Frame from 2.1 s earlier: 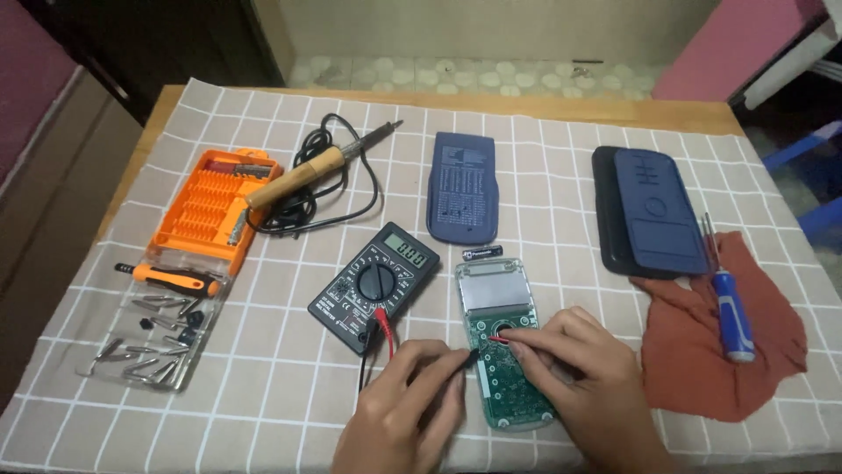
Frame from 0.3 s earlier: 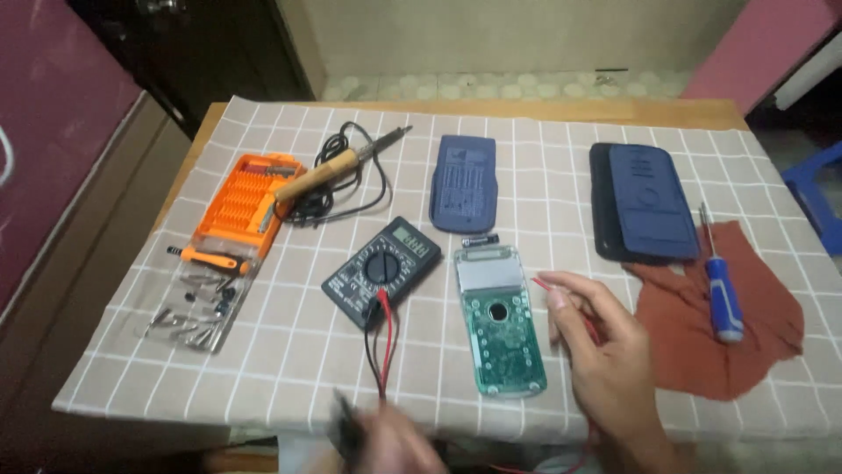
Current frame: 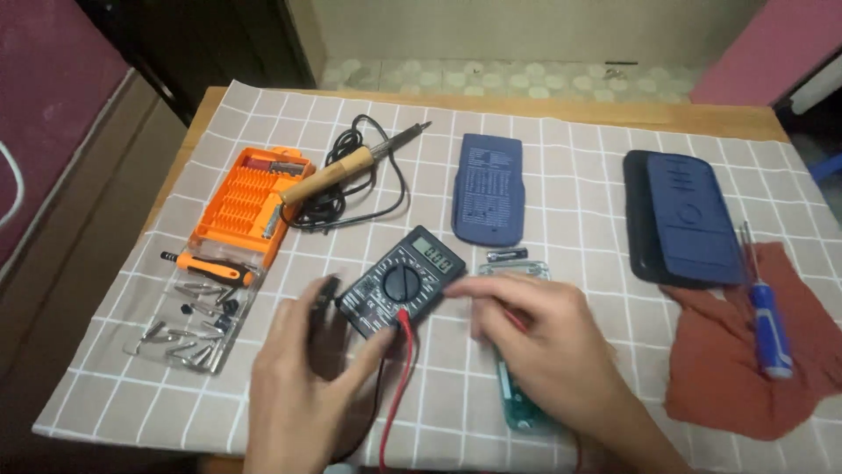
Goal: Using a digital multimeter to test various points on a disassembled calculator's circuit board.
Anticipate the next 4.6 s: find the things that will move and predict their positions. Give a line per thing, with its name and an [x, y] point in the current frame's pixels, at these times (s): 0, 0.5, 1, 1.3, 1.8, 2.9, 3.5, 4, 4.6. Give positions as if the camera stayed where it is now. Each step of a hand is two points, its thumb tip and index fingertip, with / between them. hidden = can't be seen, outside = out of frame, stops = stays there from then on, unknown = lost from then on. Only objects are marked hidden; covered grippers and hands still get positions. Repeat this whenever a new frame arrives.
black digital multimeter with rotary dial: [401, 283] [396, 291] [398, 290] [398, 290] [397, 296] [406, 300] [402, 299] [408, 289] [408, 289]
red multimeter probe: [507, 312] [394, 249] [392, 245] [396, 248] [389, 254] [398, 261] [394, 263] [570, 248] [557, 309]
black multimeter probe: [321, 305] [350, 320] [353, 322] [353, 324] [357, 323] [361, 333] [364, 331] [369, 370] [483, 385]
left hand: [383, 339]/[335, 282] [421, 344]/[341, 283] [424, 343]/[344, 286] [422, 341]/[343, 287] [420, 348]/[342, 284] [394, 364]/[355, 283] [398, 360]/[352, 286] [368, 391]/[373, 339] [489, 383]/[488, 356]
right hand: [478, 302]/[447, 291] [393, 269]/[385, 271] [386, 266]/[396, 272] [388, 272]/[399, 271] [392, 271]/[385, 283] [407, 260]/[395, 280] [402, 267]/[392, 284] [568, 252]/[571, 192] [535, 319]/[521, 314]

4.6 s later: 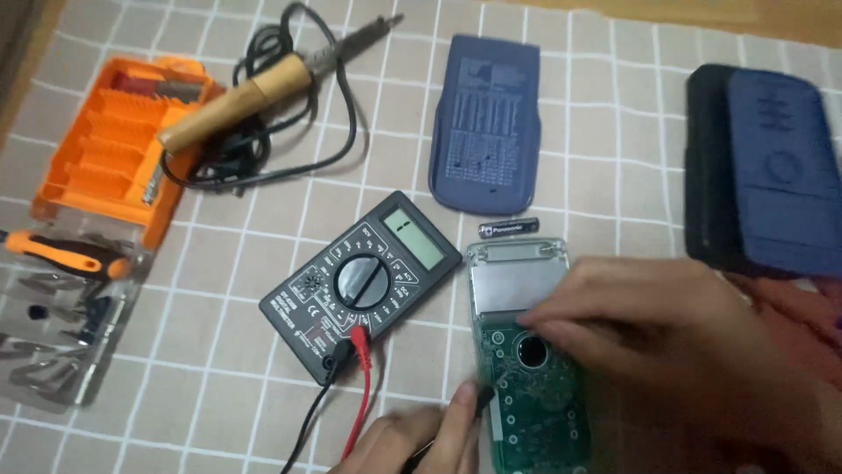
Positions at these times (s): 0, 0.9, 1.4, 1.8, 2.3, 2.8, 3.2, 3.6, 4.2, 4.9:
red multimeter probe: [579, 325] hidden hidden outside [588, 375] [517, 409] [510, 401] [510, 405] [576, 388] outside
black multimeter probe: [460, 419] hidden hidden hidden [435, 444] [430, 435] [434, 436] [433, 433] [313, 444] outside

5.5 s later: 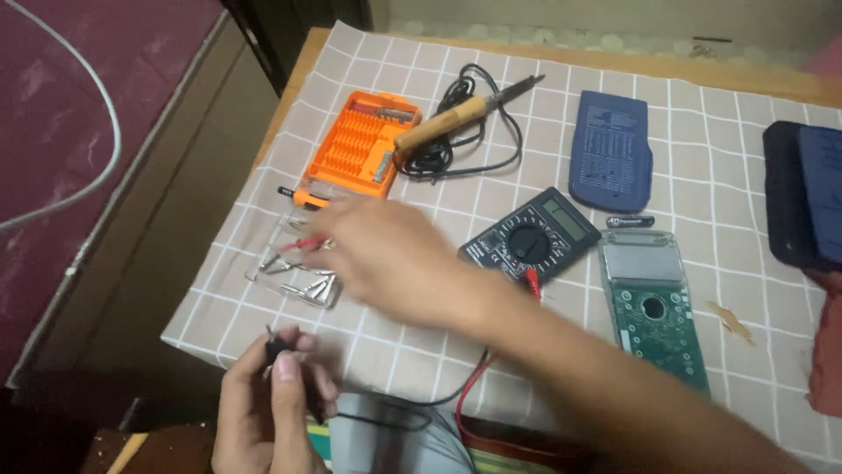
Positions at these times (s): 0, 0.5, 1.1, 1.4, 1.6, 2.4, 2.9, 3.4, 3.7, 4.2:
red multimeter probe: [311, 244] [677, 366] [660, 373] [663, 381] [665, 387] [672, 406] [682, 403] [683, 407] [685, 409] [692, 410]
black multimeter probe: [280, 355] [603, 392] [602, 415] [596, 377] [624, 380] [618, 422] [616, 431] [621, 432] [614, 437] [625, 441]
left hand: [287, 360]/[287, 327] [605, 396]/[605, 371] [635, 387]/[637, 367] [595, 365]/[605, 355] [621, 368]/[632, 358] [643, 392]/[651, 381] [647, 395]/[672, 385] [654, 392]/[679, 387] [648, 396]/[674, 389] [667, 402]/[680, 394]
right hand: [322, 259]/[325, 258] [663, 380]/[640, 384] [657, 386]/[640, 383] [722, 389]/[676, 370] [711, 406]/[686, 385] [669, 417]/[654, 405] [680, 413]/[666, 406] [677, 416]/[662, 407] [681, 417]/[667, 409] [687, 420]/[672, 414]

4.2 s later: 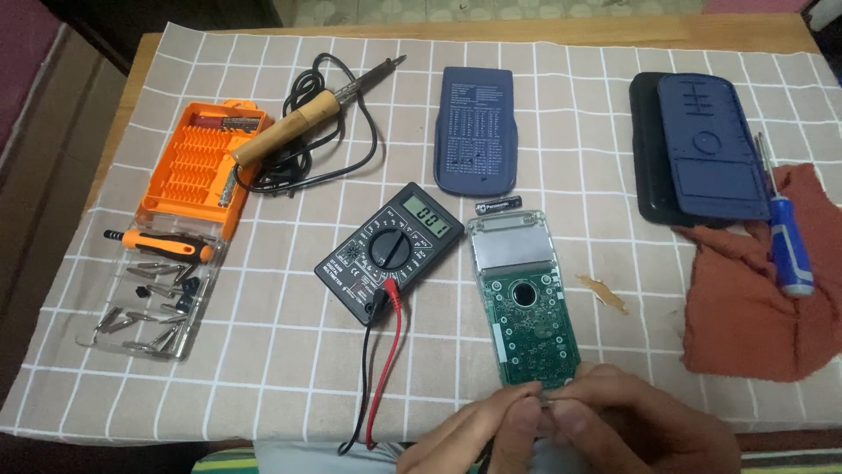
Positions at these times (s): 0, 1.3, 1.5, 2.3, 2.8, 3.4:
black multimeter probe: [487, 450] outside outside [508, 473] [508, 473] [502, 466]
left hand: [525, 400]/[545, 386] [547, 438]/[564, 432] [546, 442]/[570, 440] [544, 431]/[558, 425] [545, 429]/[558, 424] [546, 427]/[556, 417]
right hand: [554, 412]/[541, 408] [578, 444]/[569, 436] [579, 447]/[570, 436] [580, 450]/[571, 437] [578, 448]/[572, 437] [578, 443]/[575, 433]

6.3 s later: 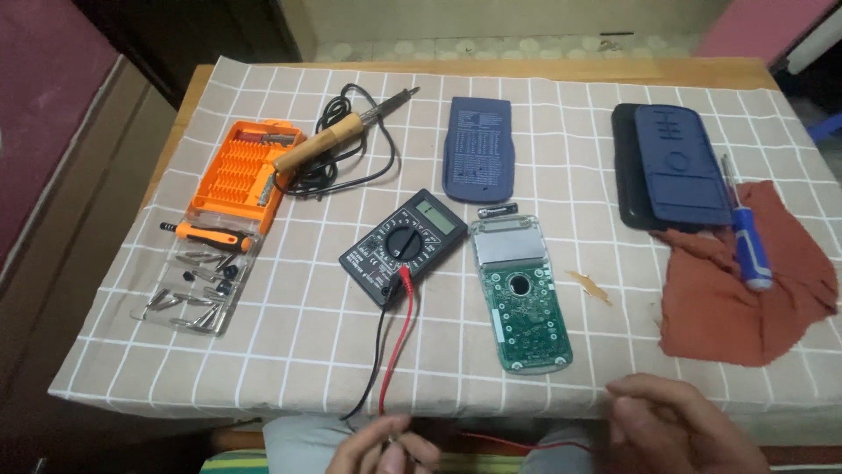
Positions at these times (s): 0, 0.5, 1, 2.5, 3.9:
right hand: [616, 412]/[604, 392] [631, 419]/[631, 434] [734, 401]/[723, 402] [563, 282]/[573, 285] [564, 288]/[569, 291]

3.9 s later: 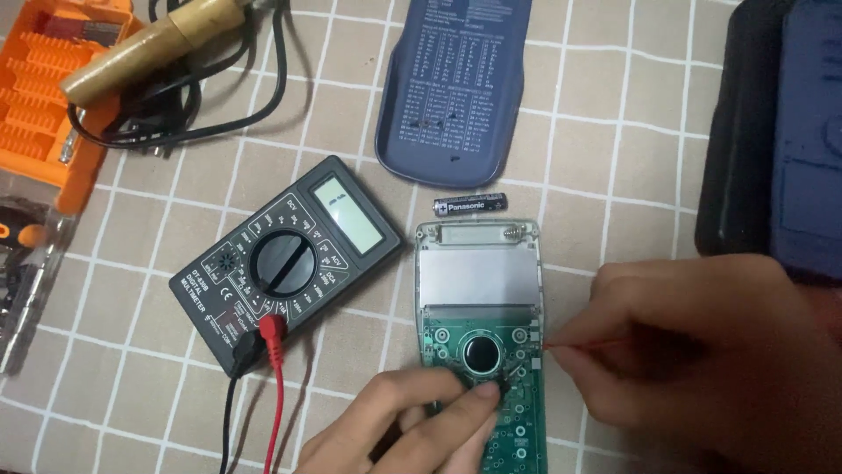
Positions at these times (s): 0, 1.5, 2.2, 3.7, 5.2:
red multimeter probe: [599, 345] [617, 343] [613, 344] [619, 347] [625, 324]
left hand: [501, 403]/[503, 387] [504, 404]/[507, 390] [505, 408]/[510, 401] [510, 412]/[515, 405] [506, 413]/[518, 414]
right hand: [561, 366]/[569, 376] [555, 367]/[577, 377] [555, 371]/[578, 383] [560, 373]/[579, 380] [564, 342]/[578, 350]

